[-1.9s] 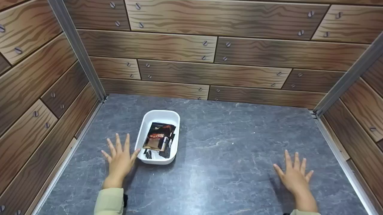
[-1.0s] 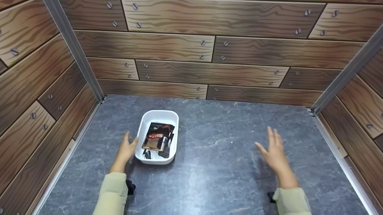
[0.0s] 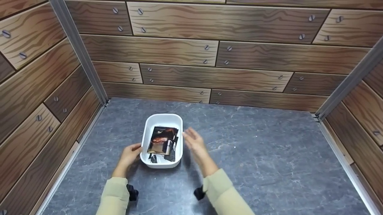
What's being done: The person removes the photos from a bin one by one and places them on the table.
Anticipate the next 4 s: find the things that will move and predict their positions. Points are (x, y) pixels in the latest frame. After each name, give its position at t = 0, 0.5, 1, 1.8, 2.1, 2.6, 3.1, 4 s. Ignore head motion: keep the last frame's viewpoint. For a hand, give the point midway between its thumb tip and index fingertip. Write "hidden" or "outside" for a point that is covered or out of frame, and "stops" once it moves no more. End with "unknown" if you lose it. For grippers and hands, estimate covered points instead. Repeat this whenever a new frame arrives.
right hand: (193, 134) (171, 141) (171, 143) (174, 142) stops

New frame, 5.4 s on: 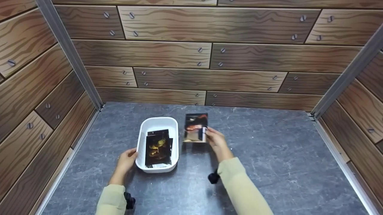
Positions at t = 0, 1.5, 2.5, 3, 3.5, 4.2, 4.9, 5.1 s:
photo of a red-haired person: (196, 128) (200, 144) stops
right hand: (210, 132) (217, 147) (182, 133) (166, 145) (165, 147) (167, 150) (169, 147) (169, 147)

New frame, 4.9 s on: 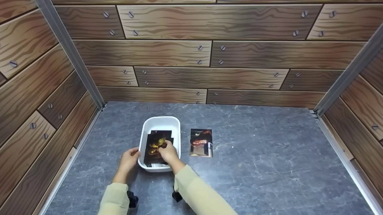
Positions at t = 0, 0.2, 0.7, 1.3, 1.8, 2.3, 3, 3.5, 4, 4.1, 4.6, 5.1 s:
dark photo with yellow figures: (156, 148) (156, 148) (154, 144) (192, 120) (224, 131) (226, 143) stops
right hand: (170, 146) (171, 146) (169, 146) (207, 127) (235, 136) (238, 146) (242, 148) (246, 143) (231, 130) (224, 130) (188, 132) (173, 141)

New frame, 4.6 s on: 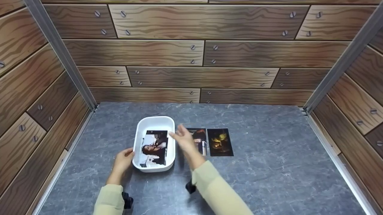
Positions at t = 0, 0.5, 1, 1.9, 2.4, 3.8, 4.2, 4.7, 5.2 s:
bright photo of a long-haired woman: (154, 148) (154, 148) (153, 148) (151, 149) (150, 147) (183, 118) (227, 121) (246, 139) (246, 141)
right hand: (182, 131) (167, 140) (163, 149) (161, 150) (164, 146) (198, 125) (240, 128) (258, 142) (261, 146)

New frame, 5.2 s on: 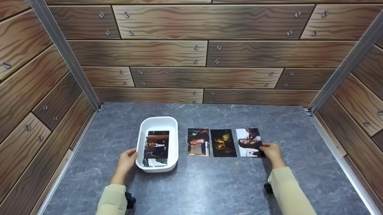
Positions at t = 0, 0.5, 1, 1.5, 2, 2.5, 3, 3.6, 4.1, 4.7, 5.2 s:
right hand: (265, 147) (266, 145) (257, 125) (211, 120) (176, 132) (169, 141) (167, 146) (168, 147) (167, 145) (168, 146) (170, 147)

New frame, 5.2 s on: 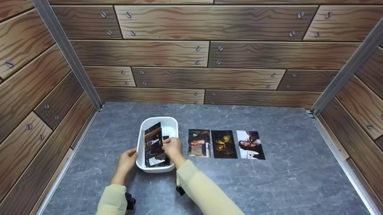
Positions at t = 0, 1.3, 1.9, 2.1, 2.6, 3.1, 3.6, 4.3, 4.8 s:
black-and-white photo of a couple: (156, 160) (171, 137) (192, 150) (195, 168) (199, 184) (198, 187) stops
right hand: (171, 147) (185, 137) (211, 151) (214, 167) (216, 182) (217, 184) (213, 159) (171, 139) (163, 148)

